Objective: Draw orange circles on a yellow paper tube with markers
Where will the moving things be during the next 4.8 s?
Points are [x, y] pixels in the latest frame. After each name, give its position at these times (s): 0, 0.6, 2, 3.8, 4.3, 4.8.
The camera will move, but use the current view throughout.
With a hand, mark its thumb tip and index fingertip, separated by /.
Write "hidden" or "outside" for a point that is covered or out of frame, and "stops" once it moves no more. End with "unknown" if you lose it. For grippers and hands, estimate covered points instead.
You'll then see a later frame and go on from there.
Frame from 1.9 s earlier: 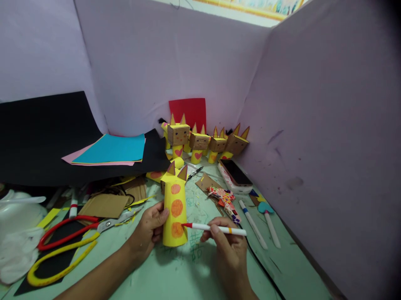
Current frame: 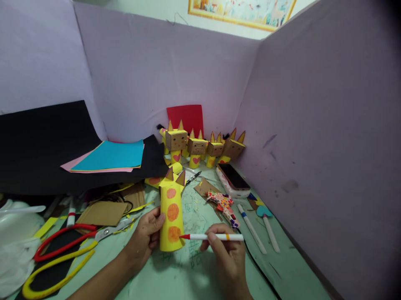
yellow paper tube with orange circles: [171, 218] [173, 220] [174, 222] [195, 214] [188, 230] [175, 244]
white marker with red and orange tips: [212, 237] [211, 236] [207, 222] [219, 202] [214, 203] [210, 203]
white cap for orange marker tip: [237, 238] [237, 239] [215, 242] hidden hidden hidden
left hand: [171, 213]/[171, 214] [173, 215]/[175, 211] [169, 220]/[176, 209] [172, 232]/[179, 218] [178, 227]/[186, 238] [171, 232]/[182, 234]
right hand: [211, 230]/[206, 240] [209, 231]/[205, 239] [201, 227]/[201, 213] [214, 203]/[213, 191] unknown

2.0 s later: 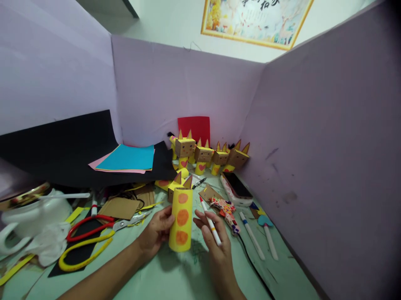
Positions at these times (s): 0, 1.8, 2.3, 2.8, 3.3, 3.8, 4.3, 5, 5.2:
yellow paper tube with orange circles: [182, 219] [201, 213] [194, 227] [184, 236] [183, 235] [196, 242] [191, 242] [186, 233] [186, 236]
white marker with red and orange tips: [211, 222] [222, 205] [218, 205] [214, 205] [210, 204] [212, 206] [209, 208] [233, 221] [236, 221]
white cap for orange marker tip: [217, 239] hidden hidden hidden hidden hidden hidden [257, 225] [253, 237]
left hand: [179, 216]/[183, 208] [181, 225]/[186, 216] [186, 223]/[192, 233] [181, 225]/[189, 229] [182, 223]/[191, 229] [187, 236]/[196, 228] [196, 250]/[197, 232] [190, 237]/[193, 228] [191, 240]/[192, 228]
right hand: [205, 225]/[205, 213] [218, 205]/[217, 196] unknown

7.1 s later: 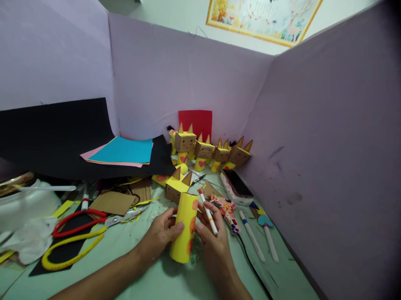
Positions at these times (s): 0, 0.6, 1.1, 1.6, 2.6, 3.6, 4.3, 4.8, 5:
yellow paper tube with orange circles: [184, 227] [183, 226] [178, 228] [183, 240] [191, 248] [186, 232] stops
white marker with red and orange tips: [208, 212] [221, 211] [218, 210] [214, 210] [211, 210] [232, 239] [226, 233] [223, 232] [221, 231]
white cap for red marker tip: hidden hidden hidden hidden [172, 247] [169, 237] stops
white cap for orange marker tip: hidden hidden hidden hidden hidden [257, 260] [248, 252] [244, 251] [241, 250]
left hand: [188, 224]/[190, 211] [189, 233]/[182, 218] [181, 221]/[186, 220] [186, 230]/[192, 233] [195, 261]/[199, 251] [192, 237]/[190, 233] [192, 236]/[190, 230] [191, 237]/[190, 233] [191, 237]/[190, 234]
right hand: [198, 223]/[204, 206] [218, 213]/[220, 202] [214, 213]/[216, 203] [213, 214]/[211, 204] [209, 219]/[207, 200] [227, 236]/[219, 231] [221, 230]/[213, 230] [218, 229]/[212, 229] [216, 229]/[209, 228]

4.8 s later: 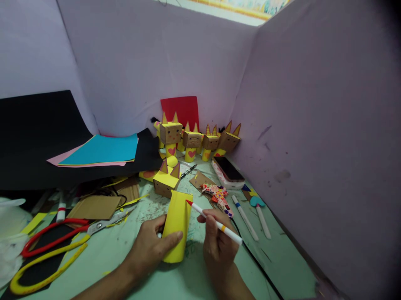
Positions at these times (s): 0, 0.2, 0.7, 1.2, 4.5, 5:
yellow paper tube with orange circles: [177, 226] [176, 226] [177, 225] [177, 225] [187, 222] [187, 222]
white cap for red marker tip: [159, 235] [159, 235] [159, 233] [159, 233] [158, 212] [162, 213]
white cap for orange marker tip: [236, 238] [233, 237] [237, 231] [242, 230] hidden hidden
left hand: [182, 231]/[182, 227] [182, 231]/[182, 227] [182, 230]/[182, 227] [182, 231]/[182, 229] [160, 206]/[159, 203] [163, 201]/[167, 216]

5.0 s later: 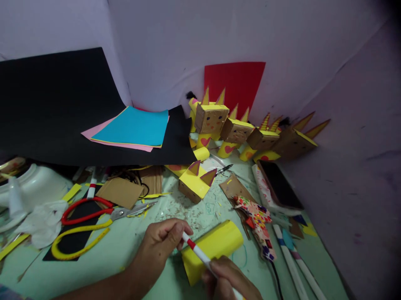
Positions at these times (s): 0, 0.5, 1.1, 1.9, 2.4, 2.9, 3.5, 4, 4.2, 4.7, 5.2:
yellow paper tube with orange circles: [213, 248] [213, 248] [213, 248] [213, 248] [213, 248] [213, 248] [213, 248] [213, 247] [190, 254] [192, 261] [202, 256]
white marker with red and orange tips: hidden [223, 266] [224, 285] [263, 294] [283, 294] [263, 292] [310, 283] [259, 260] [241, 249] [280, 248] [269, 248]
white cap for red marker tip: [185, 237] [189, 244] [187, 255] [257, 225] [341, 270] [310, 297] outside [253, 271] [234, 268] [329, 275] [319, 273]
white cap for orange marker tip: hidden [257, 286] outside outside outside hidden hidden hidden hidden hidden hidden
left hand: [188, 222]/[190, 238] [190, 235]/[191, 251] [192, 244]/[188, 259] [185, 222]/[183, 223] outside [223, 299]/outside [196, 249]/[198, 246] [213, 268]/[205, 221] [212, 268]/[206, 229] [212, 283]/[208, 242] [190, 216]/[192, 207]

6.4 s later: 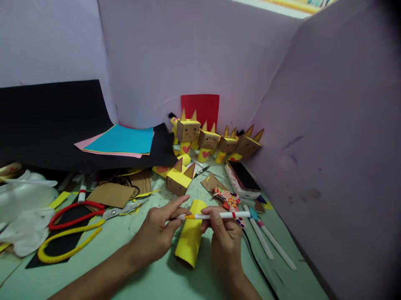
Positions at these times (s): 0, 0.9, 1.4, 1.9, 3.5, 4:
white marker with red and orange tips: [219, 216] [208, 215] [237, 218] [274, 219] [278, 232] [278, 232]
white marker with pink band: [276, 245] [276, 245] [276, 245] [276, 245] [253, 246] [215, 224]
white cap for red marker tip: [244, 214] [231, 215] [251, 193] hidden hidden hidden
white cap for orange marker tip: [181, 217] [182, 215] [222, 244] hidden [288, 253] [288, 253]
left hand: [183, 218]/[190, 197] [181, 216]/[190, 215] [186, 223]/[193, 208] [182, 214]/[186, 206] [151, 213]/[149, 219] [202, 233]/[202, 220]
right hand: [213, 211]/[201, 212] [205, 209]/[195, 212] [233, 207]/[224, 221] [279, 229]/[281, 231] [255, 248]/[250, 281] [210, 213]/[195, 214]

